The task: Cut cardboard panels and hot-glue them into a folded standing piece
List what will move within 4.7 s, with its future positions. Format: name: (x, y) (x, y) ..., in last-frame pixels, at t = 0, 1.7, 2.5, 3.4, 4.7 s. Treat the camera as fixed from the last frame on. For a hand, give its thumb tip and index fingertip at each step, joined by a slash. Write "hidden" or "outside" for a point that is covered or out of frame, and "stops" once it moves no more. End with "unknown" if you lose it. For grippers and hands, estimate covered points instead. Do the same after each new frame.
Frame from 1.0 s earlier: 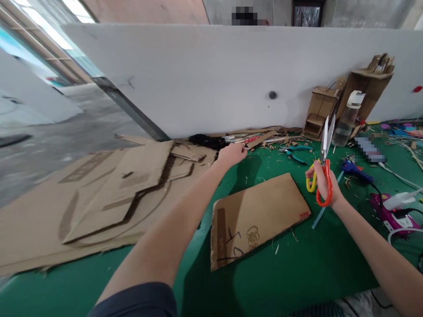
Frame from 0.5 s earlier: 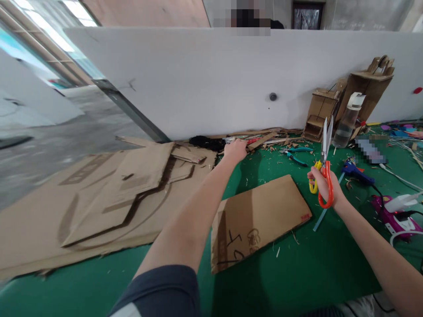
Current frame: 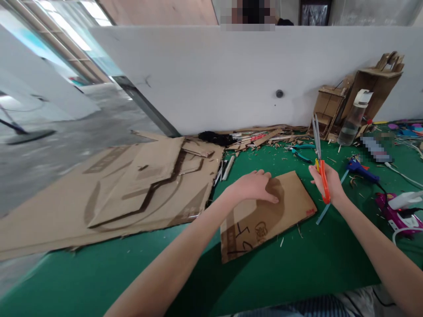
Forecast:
scissors with orange and yellow handles: (320, 165) (308, 172) stops
cardboard panel with black handwriting: (266, 214) (242, 125) (238, 91) (246, 98) (250, 99)
left hand: (278, 204)/(270, 184) (224, 130)/(225, 127) (221, 107)/(217, 102) (228, 110)/(225, 100) (251, 123)/(237, 105)
right hand: (309, 168)/(312, 173) (300, 178)/(303, 183) (295, 183)/(301, 189) stops

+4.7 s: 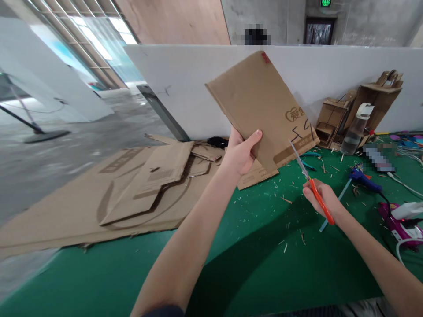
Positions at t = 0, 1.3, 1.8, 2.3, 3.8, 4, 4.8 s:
scissors with orange and yellow handles: (311, 181) (309, 183) (315, 174) (305, 176) (235, 177) stops
cardboard panel with black handwriting: (263, 111) (220, 87) (252, 159) (248, 153) (295, 138) (307, 144) (313, 147)
cardboard panel with printed label: (255, 177) (255, 177) (255, 177) (255, 177) (280, 144) (283, 146) (268, 147)
left hand: (262, 132)/(250, 115) (228, 114)/(215, 102) (244, 157)/(236, 156) (239, 151)/(231, 149) (283, 153)/(283, 144) (272, 148)/(275, 144) (271, 154)/(269, 152)
right hand: (302, 189)/(307, 193) (301, 192)/(307, 196) (305, 182)/(311, 189) (307, 184)/(312, 190) (275, 182)/(298, 145) (303, 175)/(311, 152) (313, 167)/(315, 164)

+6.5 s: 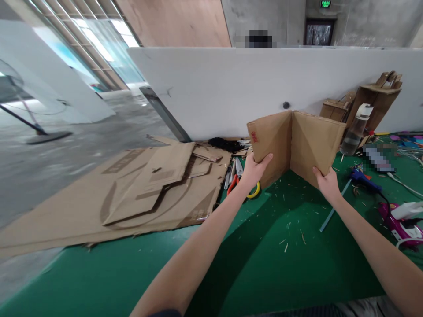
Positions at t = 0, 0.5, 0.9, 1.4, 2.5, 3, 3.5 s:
cardboard panel with black handwriting: (315, 148) (326, 143) (298, 148) (290, 173) (289, 185) stops
cardboard panel with printed label: (271, 148) (261, 140) (185, 95) (238, 119) (263, 190) (265, 164) (253, 168)
blue hot glue gun: (362, 178) (362, 178) (362, 178) (362, 178) (362, 178) (341, 174) hidden
left hand: (273, 155)/(271, 154) (263, 147)/(260, 147) (201, 120)/(178, 120) (231, 129)/(225, 122) (254, 176)/(253, 176) (259, 165)/(252, 158) (250, 165)/(252, 151)
right hand: (314, 167)/(315, 163) (320, 164)/(323, 157) (309, 174)/(302, 160) (303, 182)/(307, 170) (347, 179)/(343, 172) (349, 182)/(344, 171) unknown

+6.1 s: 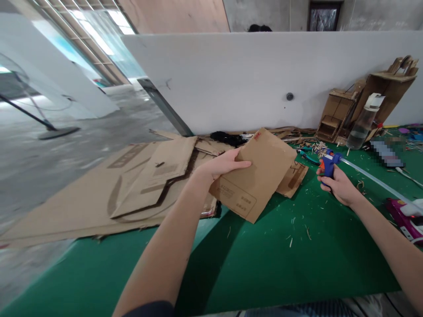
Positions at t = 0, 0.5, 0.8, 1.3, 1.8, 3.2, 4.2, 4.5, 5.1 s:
blue hot glue gun: (328, 162) (329, 165) (322, 170) (322, 170) (319, 173) (323, 170) (317, 179) (321, 172) (318, 178)
right hand: (320, 179)/(320, 163) (321, 173)/(319, 169) (312, 177)/(314, 180) (313, 177)/(319, 183) (311, 180)/(317, 185) (314, 177)/(316, 179) (310, 187)/(319, 193) (313, 179)/(314, 180) (309, 186)/(318, 192)

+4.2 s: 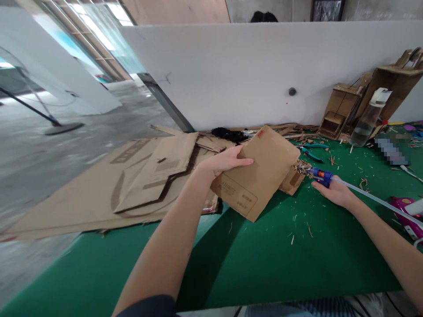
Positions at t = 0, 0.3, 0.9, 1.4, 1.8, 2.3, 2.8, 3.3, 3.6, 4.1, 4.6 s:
blue hot glue gun: (320, 176) (324, 169) (320, 175) (319, 177) (320, 175) (315, 181) (310, 188) (317, 174) (317, 177) (312, 184) (307, 192)
right hand: (312, 184)/(321, 191) (315, 176)/(316, 177) (311, 183)/(320, 190) (311, 184)/(312, 185) (311, 183)/(318, 188) (308, 189)/(317, 195) (303, 196)/(312, 197) (311, 182)/(317, 183) (310, 185)/(319, 188) (305, 193)/(314, 195) (302, 199)/(312, 200)

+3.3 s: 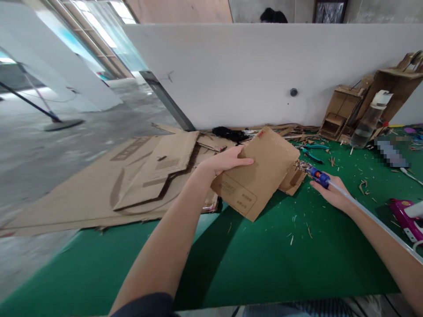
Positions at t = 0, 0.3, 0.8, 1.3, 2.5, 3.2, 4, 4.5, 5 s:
cardboard panel with printed label: (256, 173) (257, 173) (257, 173) (257, 173) (257, 174) (257, 174) (260, 161) stops
blue hot glue gun: (317, 175) (317, 178) (312, 185) (307, 192) (305, 194) (304, 197) (313, 183) (309, 188) (301, 201)
left hand: (257, 161)/(256, 153) (256, 161)/(256, 153) (256, 161)/(256, 153) (257, 161)/(257, 154) (255, 162)/(258, 153) (255, 162)/(259, 152) (257, 153)/(258, 142) stops
right hand: (311, 183)/(317, 184) (310, 185)/(319, 189) (305, 193)/(314, 196) (302, 199)/(312, 201) (300, 203)/(311, 201) (300, 204)/(303, 199) (305, 188)/(314, 190) (302, 194)/(312, 196) (298, 207)/(306, 205)

